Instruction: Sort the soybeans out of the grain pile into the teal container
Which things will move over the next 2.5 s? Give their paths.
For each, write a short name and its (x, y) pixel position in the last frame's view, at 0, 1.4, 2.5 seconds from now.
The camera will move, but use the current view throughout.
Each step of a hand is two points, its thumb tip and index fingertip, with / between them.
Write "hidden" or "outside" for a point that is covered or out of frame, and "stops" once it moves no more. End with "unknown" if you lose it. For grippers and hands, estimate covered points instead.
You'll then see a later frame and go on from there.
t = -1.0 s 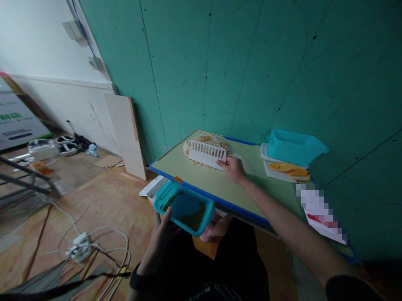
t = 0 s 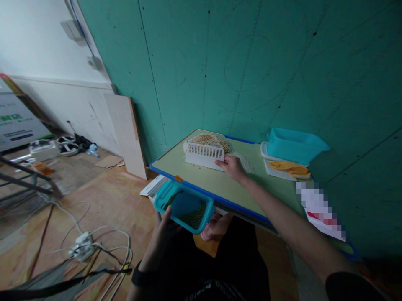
white slotted plastic scraper: (205, 156) (206, 156) (199, 163)

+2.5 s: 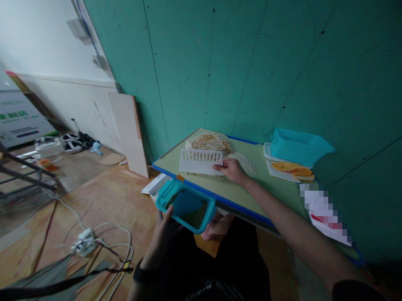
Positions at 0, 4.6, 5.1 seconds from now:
white slotted plastic scraper: (201, 162) (223, 187) (222, 188)
right hand: (211, 168)/(211, 166) (237, 195)/(235, 197) (235, 197)/(233, 200)

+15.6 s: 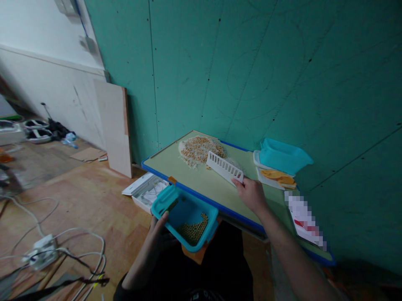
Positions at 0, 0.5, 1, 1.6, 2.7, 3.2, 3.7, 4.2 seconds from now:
teal plastic container with soybeans: hidden hidden (186, 218) (186, 218) hidden (185, 216) (185, 217) (175, 211)
white slotted plastic scraper: (225, 168) (220, 170) (219, 170) (218, 171) (216, 179) (215, 189) (206, 188) (197, 152)
right hand: (234, 180)/(236, 187) (231, 178)/(229, 179) (228, 178)/(226, 178) (227, 179)/(226, 180) (228, 185)/(224, 184) (229, 196)/(223, 194) (218, 195)/(214, 196) (206, 159)/(205, 159)

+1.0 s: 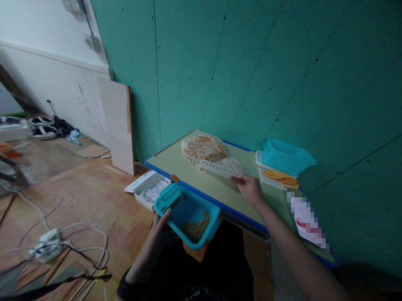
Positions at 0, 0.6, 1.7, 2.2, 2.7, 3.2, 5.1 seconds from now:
teal plastic container with soybeans: (188, 216) (187, 216) hidden (187, 214) (187, 215) (177, 209) hidden
white slotted plastic scraper: (222, 170) (220, 170) (219, 178) (218, 188) (209, 187) (200, 151) (190, 155)
right hand: (230, 178)/(228, 178) (230, 178)/(228, 179) (230, 184)/(227, 184) (231, 195)/(225, 193) (220, 194)/(216, 195) (208, 158)/(208, 158) (198, 163)/(197, 159)

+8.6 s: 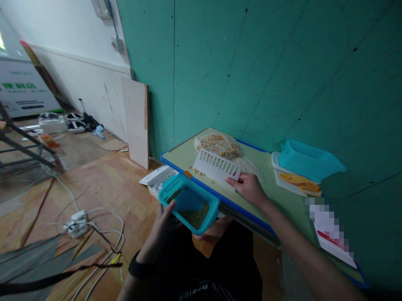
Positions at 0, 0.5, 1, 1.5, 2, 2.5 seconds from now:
white slotted plastic scraper: (217, 169) (230, 182) (225, 177) (214, 169) (212, 180) (205, 171)
right hand: (226, 179)/(225, 181) (241, 195)/(236, 195) (235, 190)/(230, 191) (224, 178)/(222, 181) (223, 190)/(221, 194) (216, 178)/(216, 184)

